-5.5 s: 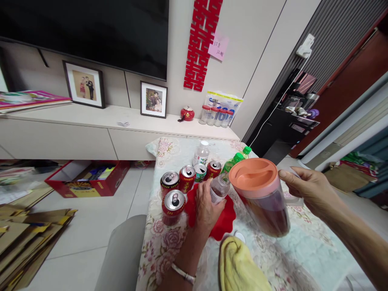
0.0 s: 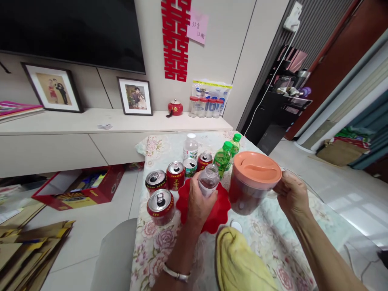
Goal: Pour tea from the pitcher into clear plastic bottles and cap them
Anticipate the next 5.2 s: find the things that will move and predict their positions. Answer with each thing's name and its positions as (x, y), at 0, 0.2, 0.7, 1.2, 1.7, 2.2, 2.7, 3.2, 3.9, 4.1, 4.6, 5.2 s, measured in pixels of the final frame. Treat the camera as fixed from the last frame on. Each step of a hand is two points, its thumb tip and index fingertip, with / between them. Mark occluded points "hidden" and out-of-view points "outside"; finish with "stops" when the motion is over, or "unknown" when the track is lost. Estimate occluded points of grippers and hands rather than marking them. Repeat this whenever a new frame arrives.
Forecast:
pitcher with orange lid: (252, 183) (257, 183) (261, 187) stops
white bottle cap: (236, 227) (236, 227) (236, 227) (236, 227) (243, 229) (230, 188) (215, 165) (214, 166) (213, 167) stops
right hand: (281, 171)/(289, 189) (286, 174)/(293, 192) (304, 189)/(292, 189) (244, 240)/(237, 219) (248, 237)/(241, 227) (232, 192)/(226, 181) (218, 176)/(208, 164) (215, 170)/(204, 170) (211, 172)/(204, 162) (212, 172)/(207, 172) (215, 173)/(203, 158) (217, 174)/(203, 160)

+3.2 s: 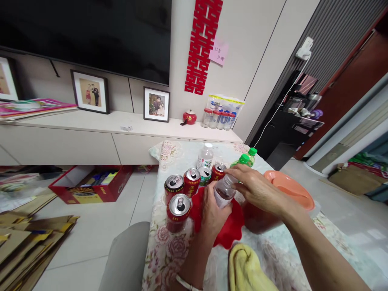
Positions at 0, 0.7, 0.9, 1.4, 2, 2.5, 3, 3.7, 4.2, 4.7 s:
clear plastic bottle with white label: (224, 192) (224, 192) (225, 191) (224, 193) (224, 193) (224, 193) (225, 192) (240, 189) (244, 210) (249, 239)
white bottle cap: (233, 176) (232, 178) (232, 178) (232, 179) (232, 180) (231, 180) (232, 180) (252, 180) (251, 192) (250, 206)
yellow towel: (249, 270) (249, 270) (249, 270) (249, 270) (249, 270) (249, 270) (250, 289) (260, 227) (277, 280) outside
left hand: (227, 203)/(218, 183) (228, 203)/(219, 183) (227, 204)/(219, 183) (228, 203)/(219, 183) (229, 203)/(220, 183) (229, 204)/(218, 182) (230, 207)/(219, 185) (236, 201)/(229, 188) unknown
right hand: (235, 181)/(223, 180) (231, 183)/(223, 172) (231, 182)/(226, 182) (233, 183)/(222, 167) (236, 185)/(222, 170) (243, 195)/(236, 179) outside/(246, 266) (257, 231)/(253, 214) (272, 240)/(275, 217) (283, 242)/(263, 215)

